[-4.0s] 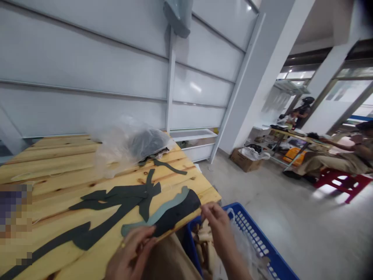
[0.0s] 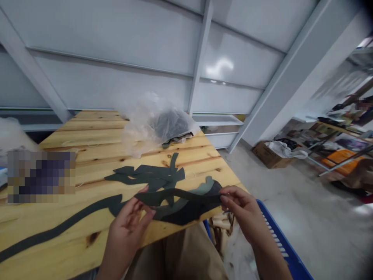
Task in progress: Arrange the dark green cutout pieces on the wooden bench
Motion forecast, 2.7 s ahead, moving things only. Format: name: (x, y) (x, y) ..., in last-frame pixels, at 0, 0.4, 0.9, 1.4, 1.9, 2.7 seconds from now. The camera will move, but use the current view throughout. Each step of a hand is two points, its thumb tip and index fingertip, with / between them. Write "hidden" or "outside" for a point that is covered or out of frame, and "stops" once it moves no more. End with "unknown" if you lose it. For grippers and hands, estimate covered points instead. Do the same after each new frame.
dark green wavy cutout strip: (180, 194) (180, 200) (180, 202) (193, 201) (197, 201) (199, 202)
right hand: (220, 198)/(219, 195) (220, 197)/(218, 192) (219, 197)/(217, 190) (229, 194)/(227, 183) (226, 188)/(223, 179) (226, 187)/(223, 179)

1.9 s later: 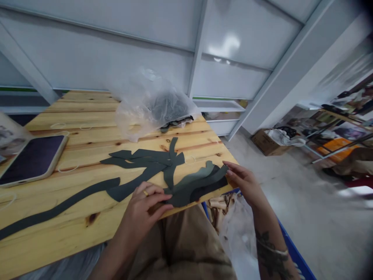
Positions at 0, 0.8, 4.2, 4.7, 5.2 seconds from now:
dark green wavy cutout strip: (197, 184) (198, 184) (174, 166) stops
right hand: (227, 171)/(223, 163) (226, 170)/(223, 163) (234, 148)/(236, 145) (232, 149)/(232, 147) (232, 150)/(230, 149)

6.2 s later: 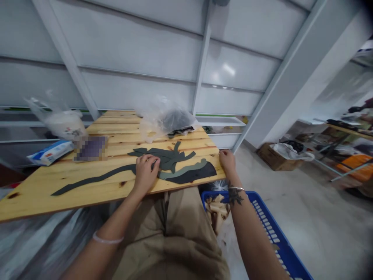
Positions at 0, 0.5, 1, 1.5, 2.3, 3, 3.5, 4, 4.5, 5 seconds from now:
dark green wavy cutout strip: (177, 159) (177, 159) (177, 159) (177, 159) (177, 159) (178, 157) (171, 153) stops
right hand: (219, 150)/(219, 153) (219, 152)/(218, 153) (219, 152)/(217, 153) (217, 153)/(216, 155) (218, 154)/(215, 153) (218, 156)/(212, 156) stops

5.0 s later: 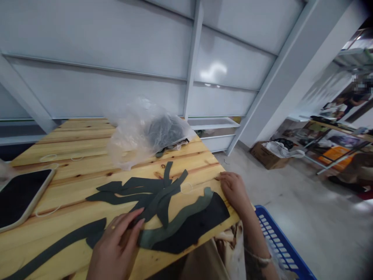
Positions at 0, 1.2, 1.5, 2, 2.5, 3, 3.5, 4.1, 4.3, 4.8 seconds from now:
dark green wavy cutout strip: (164, 194) (164, 194) (164, 193) (163, 196) (159, 197) (161, 198) (161, 200) (168, 207) (170, 208) (169, 203)
left hand: (140, 221)/(141, 212) (138, 220)/(134, 217) (138, 221)/(137, 214) (142, 221)/(140, 218) (131, 220)/(133, 216) (133, 220)/(135, 217) (132, 221)/(134, 217) (133, 223)/(135, 217) (136, 223)/(138, 217) (135, 224)/(134, 213)

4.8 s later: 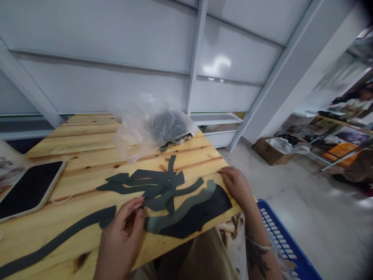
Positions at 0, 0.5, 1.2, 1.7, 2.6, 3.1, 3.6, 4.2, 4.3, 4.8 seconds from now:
dark green wavy cutout strip: (174, 193) (175, 190) (173, 188) (172, 189) (164, 187) (164, 186) (166, 185) (167, 184) (168, 185) (165, 195)
thin pale rubber band: (190, 180) (190, 180) (190, 180) (190, 180) (190, 180) (191, 177) (195, 169) (192, 161) (194, 163) (196, 159)
left hand: (144, 211)/(141, 202) (145, 208)/(140, 204) (146, 207)/(141, 206) (147, 207)/(143, 207) (140, 206)/(138, 210) (138, 207)/(137, 207) (140, 207)/(140, 206) (143, 207)/(142, 209) (143, 207)/(143, 209) (147, 207)/(149, 209)
right hand: (224, 174)/(219, 173) (225, 174)/(219, 173) (225, 174)/(219, 173) (225, 174)/(219, 173) (226, 172)/(220, 170) (196, 177)/(194, 177) (201, 169)/(198, 169) (199, 158)/(194, 157) (201, 158)/(196, 158) (199, 153)/(195, 152)

